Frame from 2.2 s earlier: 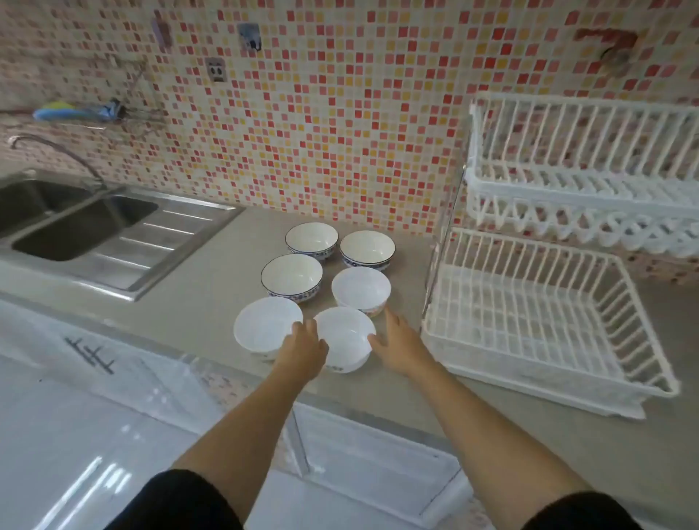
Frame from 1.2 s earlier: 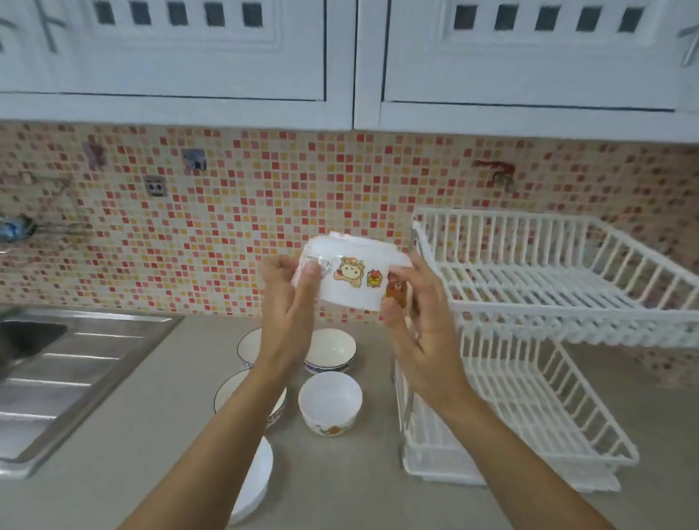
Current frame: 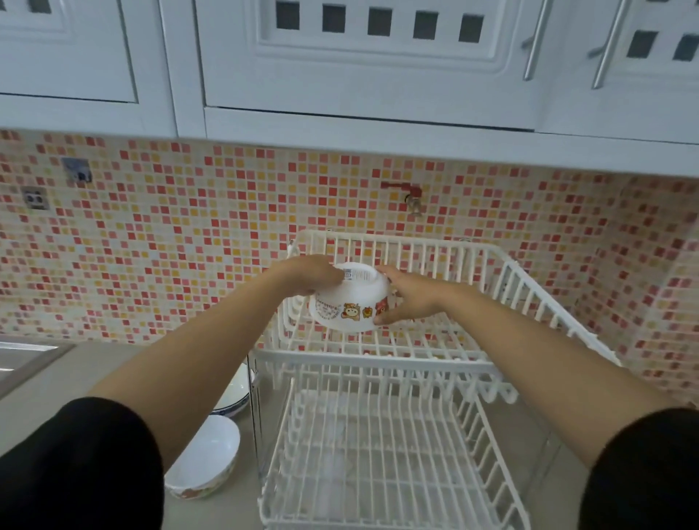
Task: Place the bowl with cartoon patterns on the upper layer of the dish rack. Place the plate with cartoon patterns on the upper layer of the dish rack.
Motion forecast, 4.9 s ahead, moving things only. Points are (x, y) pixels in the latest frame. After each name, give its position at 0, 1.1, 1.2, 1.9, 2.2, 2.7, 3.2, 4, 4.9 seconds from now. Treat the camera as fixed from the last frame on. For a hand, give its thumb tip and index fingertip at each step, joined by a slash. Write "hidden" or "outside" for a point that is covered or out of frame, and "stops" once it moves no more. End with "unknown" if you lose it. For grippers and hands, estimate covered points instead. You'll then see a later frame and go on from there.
white cartoon-patterned bowl: (351, 297) hidden hidden (344, 310) stops
white cartoon-patterned bowl: hidden outside outside outside (250, 201) (354, 268) (353, 286) (341, 287) (341, 287)
white cartoon-patterned bowl: (204, 456) (204, 456) (204, 456) (204, 456) (204, 456) (204, 456) (204, 456) (204, 456) (189, 442)
left hand: (340, 276)/(327, 277) outside outside outside/(62, 256) (243, 202)/(237, 188) (352, 286)/(333, 237) (348, 305)/(329, 256) (115, 365)/(94, 388) (145, 428)/(151, 436)
right hand: (371, 324)/(373, 267) outside/(108, 501) outside/(103, 526) (84, 259)/(115, 231) (275, 229)/(331, 171) (365, 300)/(376, 247) (366, 317)/(376, 255) (173, 344)/(208, 319) (217, 420)/(231, 438)

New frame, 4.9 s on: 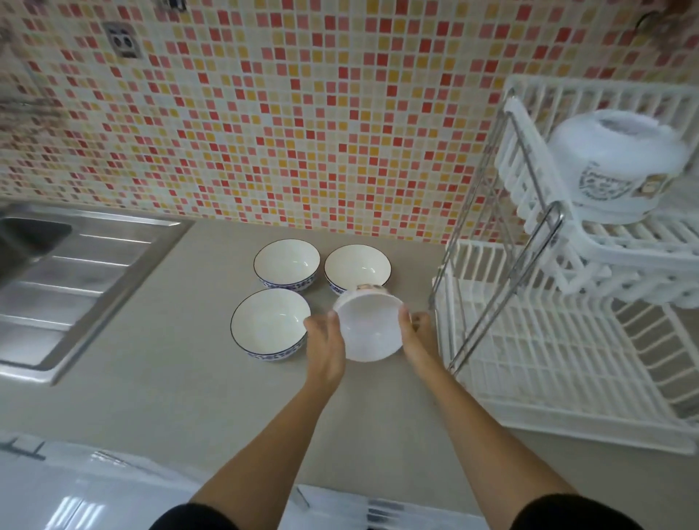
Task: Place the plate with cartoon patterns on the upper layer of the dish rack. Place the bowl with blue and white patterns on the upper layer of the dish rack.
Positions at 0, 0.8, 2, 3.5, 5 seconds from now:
white cartoon-patterned bowl: (369, 323) outside outside hidden (663, 178)
left hand: (335, 310)/(336, 316) outside outside (233, 332)/(227, 324) unknown
right hand: (397, 306)/(402, 321) outside outside (307, 329)/(309, 320) unknown

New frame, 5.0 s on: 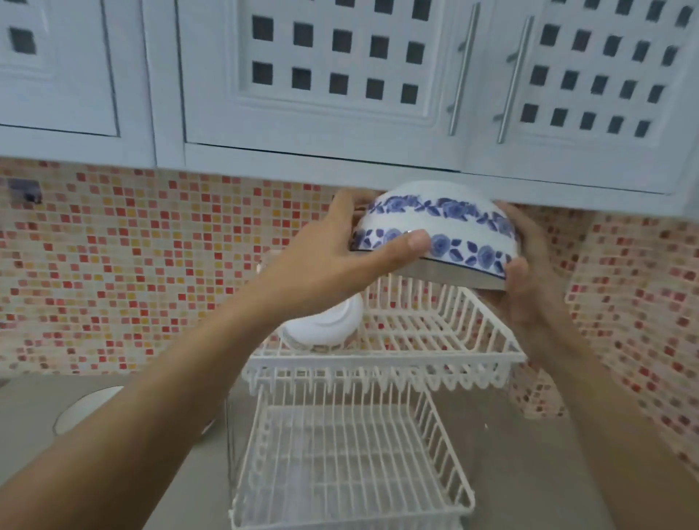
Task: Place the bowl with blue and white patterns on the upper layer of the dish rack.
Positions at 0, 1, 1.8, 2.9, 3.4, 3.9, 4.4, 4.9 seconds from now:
blue and white floral bowl: (436, 235) (416, 312) (418, 311) (406, 327) stops
blue and white geometric-banded bowl: (183, 414) (183, 414) (183, 414) (183, 414) (183, 414) (186, 414) (147, 421) outside
left hand: (432, 246)/(402, 199) (412, 341)/(390, 281) (416, 340)/(393, 281) (64, 345)/(60, 351) (115, 431)/(111, 437) (159, 421)/(146, 427) (93, 429)/(100, 414) outside
right hand: (512, 260)/(495, 202) (439, 339)/(407, 293) (431, 340)/(413, 294) (128, 319)/(165, 298) (184, 400)/(209, 398) (198, 434)/(213, 427) (177, 391)/(184, 404) outside/(50, 367)

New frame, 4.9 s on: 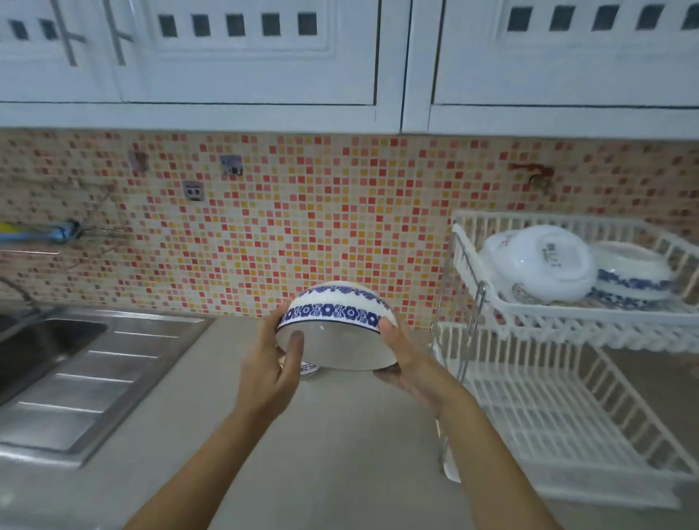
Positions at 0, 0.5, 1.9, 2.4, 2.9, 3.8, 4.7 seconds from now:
blue and white geometric-banded bowl: (336, 325) (536, 229) (625, 263) (622, 265) (614, 269) stops
blue and white floral bowl: (308, 369) (308, 369) (308, 369) (308, 369) (308, 369) (308, 369) (301, 346)
left hand: (296, 328)/(291, 302) (538, 267)/(456, 192) (653, 280)/(613, 237) (656, 279)/(614, 223) (544, 206)/(525, 190) (301, 337)/(288, 328) (277, 362)/(273, 353)
right hand: (377, 325)/(371, 302) (604, 301)/(637, 151) (681, 293)/(641, 234) (680, 298)/(639, 232) (598, 233)/(592, 193) (352, 322)/(362, 311) (325, 355)/(329, 350)

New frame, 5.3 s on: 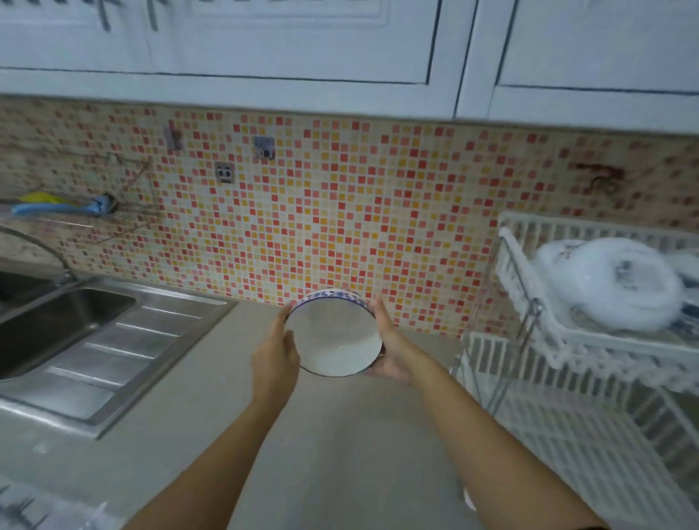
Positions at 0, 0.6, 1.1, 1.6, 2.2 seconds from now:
blue and white floral bowl: (333, 333) (623, 197) outside outside outside
left hand: (289, 331)/(289, 301) (563, 192)/(527, 198) outside outside outside
right hand: (381, 294)/(351, 316) (698, 214)/(661, 163) outside outside outside

